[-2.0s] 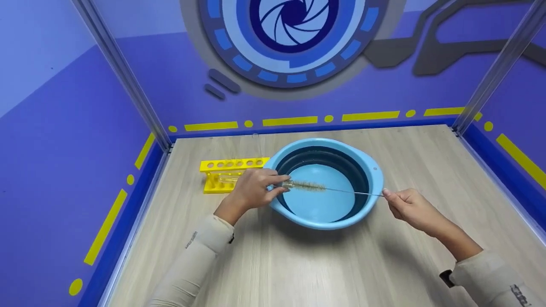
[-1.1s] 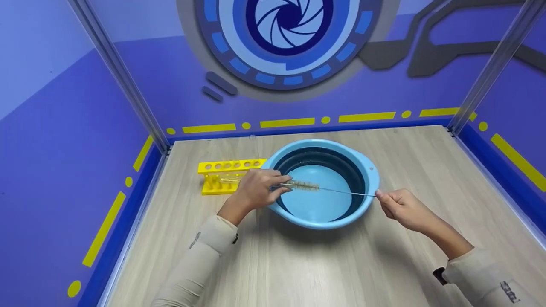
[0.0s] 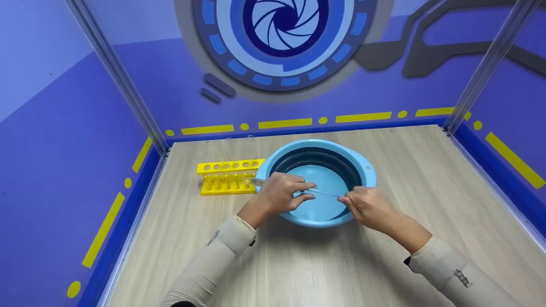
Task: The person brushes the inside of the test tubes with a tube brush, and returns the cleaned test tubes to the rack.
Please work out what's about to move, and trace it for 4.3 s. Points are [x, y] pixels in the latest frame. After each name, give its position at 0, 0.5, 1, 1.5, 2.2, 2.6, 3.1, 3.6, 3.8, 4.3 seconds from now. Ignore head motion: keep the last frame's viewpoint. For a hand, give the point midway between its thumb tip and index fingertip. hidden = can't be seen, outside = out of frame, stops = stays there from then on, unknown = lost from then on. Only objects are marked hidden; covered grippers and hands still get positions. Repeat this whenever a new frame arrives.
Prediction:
clear glass test tube: [284, 186] [285, 187] [287, 182] [286, 182] [288, 183] [293, 178] [293, 179] [291, 183] [289, 185] [277, 185]
left hand: [320, 195] [325, 197] [325, 189] [325, 190] [328, 192] [331, 187] [332, 194] [330, 197] [326, 198] [316, 197]
right hand: [344, 206] [341, 205] [345, 203] [340, 204] [343, 204] [351, 203] [345, 211] [351, 206] [350, 207] [358, 209]

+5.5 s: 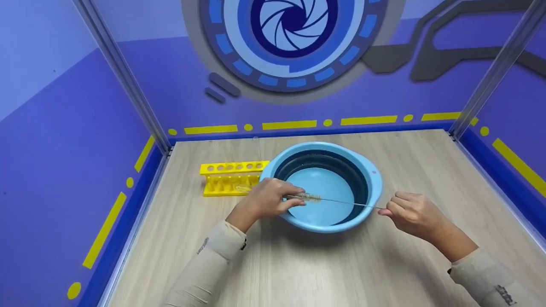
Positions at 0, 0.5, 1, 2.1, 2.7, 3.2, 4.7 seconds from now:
wire test tube brush: [334, 201] [339, 195] [341, 194] [344, 191] [331, 192] [312, 191] [304, 195]
clear glass test tube: [270, 192] [265, 184] [264, 184] [261, 185] [269, 184] [281, 186] [290, 192]
left hand: [309, 201] [304, 191] [303, 190] [300, 191] [308, 192] [321, 194] [329, 204]
right hand: [390, 219] [395, 216] [402, 210] [402, 209] [384, 207] [364, 211] [351, 211]

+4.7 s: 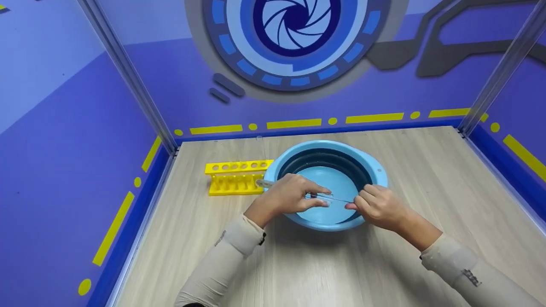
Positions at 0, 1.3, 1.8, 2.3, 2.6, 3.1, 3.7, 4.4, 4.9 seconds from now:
wire test tube brush: [308, 194] [366, 179] [354, 175] [339, 180] [331, 192] [324, 199] [323, 196] [323, 191] [323, 191]
clear glass test tube: [293, 191] [255, 188] [242, 179] [237, 167] [247, 160] [250, 156] stops
left hand: [333, 203] [287, 192] [268, 178] [252, 161] [254, 151] [261, 143] stops
right hand: [355, 210] [419, 203] [400, 205] [380, 203] [363, 205] [358, 209] [357, 202] [359, 197] [358, 197]

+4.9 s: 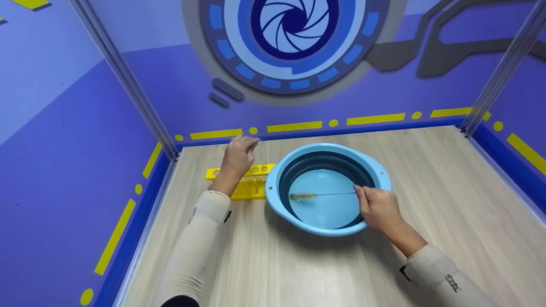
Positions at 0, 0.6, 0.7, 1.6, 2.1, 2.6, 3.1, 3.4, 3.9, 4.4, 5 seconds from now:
wire test tube brush: [325, 194] [328, 191] [328, 191] [328, 195] [352, 191] [354, 178] [359, 175] [360, 174] [359, 176] [356, 179] [345, 183]
clear glass test tube: [263, 163] [263, 163] [264, 163] [265, 158] [269, 161] [265, 167] [264, 174] [264, 178] [269, 178] [267, 180] [274, 183]
left hand: [261, 144] [269, 153] [269, 153] [267, 142] [269, 146] [281, 158] [291, 167] [295, 173] [303, 176] [302, 178] [313, 185]
right hand: [361, 200] [362, 201] [362, 201] [364, 204] [399, 200] [403, 191] [412, 191] [415, 189] [417, 190] [414, 192] [400, 192]

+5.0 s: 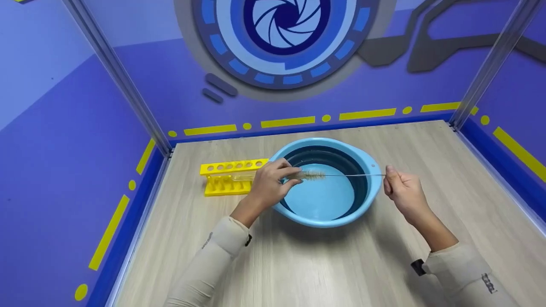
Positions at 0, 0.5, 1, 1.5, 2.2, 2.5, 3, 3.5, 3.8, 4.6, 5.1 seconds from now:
wire test tube brush: [337, 176] [326, 177] [313, 177] [302, 178] [299, 187] [299, 190] [299, 190] [300, 182] [300, 181] [299, 190] [305, 193]
clear glass test tube: [267, 176] [273, 177] [283, 176] [290, 177] [288, 184] [287, 186] [288, 188] [290, 180] [288, 178] [288, 185] [293, 188]
left hand: [305, 178] [310, 178] [320, 180] [329, 182] [329, 193] [327, 198] [325, 200] [327, 189] [327, 186] [329, 198] [332, 205]
right hand: [390, 184] [378, 185] [364, 187] [349, 189] [345, 205] [345, 207] [342, 205] [347, 197] [348, 196] [343, 213] [350, 213]

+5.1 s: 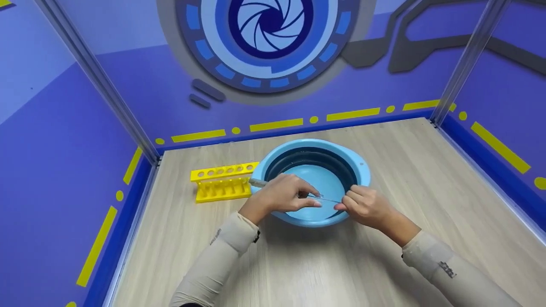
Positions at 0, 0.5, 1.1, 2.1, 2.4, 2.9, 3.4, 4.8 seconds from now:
wire test tube brush: [298, 193] [298, 195] [299, 195] [309, 193] [311, 191] [315, 187] [316, 187] [321, 191]
clear glass test tube: [286, 189] [284, 192] [276, 192] [258, 192] [256, 190] [253, 185] [256, 185] [264, 185]
left hand: [324, 204] [321, 204] [311, 201] [295, 198] [292, 194] [291, 186] [291, 189] [302, 190]
right hand: [343, 210] [343, 210] [347, 208] [358, 205] [359, 203] [362, 198] [363, 198] [370, 197]

